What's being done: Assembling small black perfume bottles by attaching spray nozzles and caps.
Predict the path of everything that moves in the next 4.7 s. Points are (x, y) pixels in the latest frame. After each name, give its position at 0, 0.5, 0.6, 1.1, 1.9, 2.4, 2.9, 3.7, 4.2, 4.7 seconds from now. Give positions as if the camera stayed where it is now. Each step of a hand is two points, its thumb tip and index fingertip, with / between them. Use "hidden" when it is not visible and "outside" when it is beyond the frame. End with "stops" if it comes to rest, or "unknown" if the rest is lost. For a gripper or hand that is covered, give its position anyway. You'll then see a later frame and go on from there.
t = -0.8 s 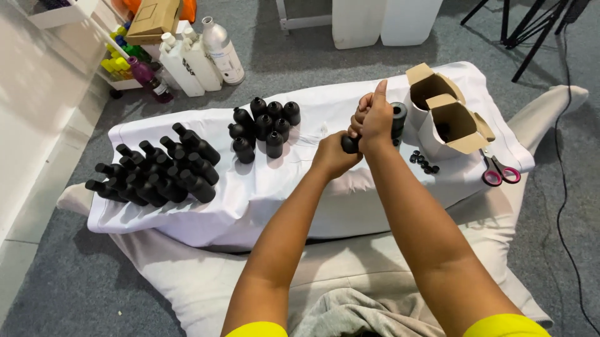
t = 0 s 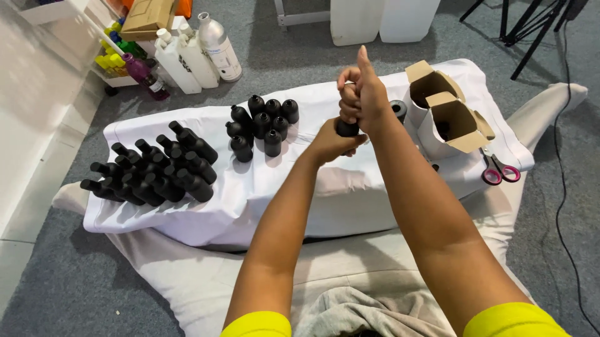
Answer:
small black perfume bottle with cap: (347, 128) (344, 135) (341, 137) (343, 145) (345, 145) (343, 145) (339, 144) (340, 144) (336, 145) (339, 151)
left hand: (363, 137)/(356, 136) (353, 138)/(346, 117) (354, 139)/(344, 119) (361, 150)/(355, 147) (359, 150)/(354, 142) (361, 149)/(354, 138) (359, 148)/(349, 143) (356, 146)/(349, 142) (351, 153)/(350, 149) (352, 162)/(349, 165)
right hand: (363, 48)/(342, 87) (381, 76)/(355, 92) (365, 84)/(347, 95) (338, 132)/(355, 133) (344, 129)/(357, 136) (342, 126)/(352, 139) (337, 127)/(350, 138) (344, 129)/(347, 139) (331, 132)/(346, 137) (333, 135)/(338, 144)

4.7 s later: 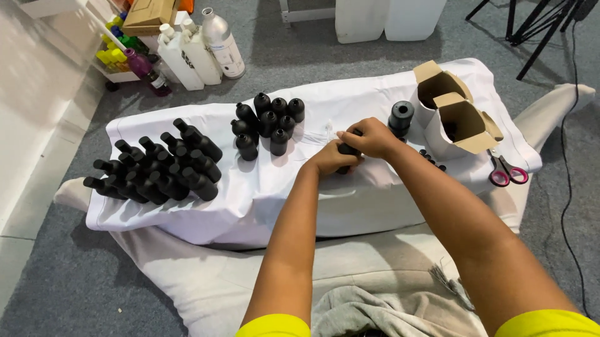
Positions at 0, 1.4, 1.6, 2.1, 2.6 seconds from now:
left hand: (360, 163)/(357, 166) (365, 159)/(362, 150) (365, 158)/(361, 152) (369, 156)/(360, 146) (362, 142)/(356, 128)
right hand: (341, 135)/(346, 144) (346, 130)/(356, 135) (344, 131)/(356, 139) (349, 124)/(355, 139) (348, 106)/(364, 129)

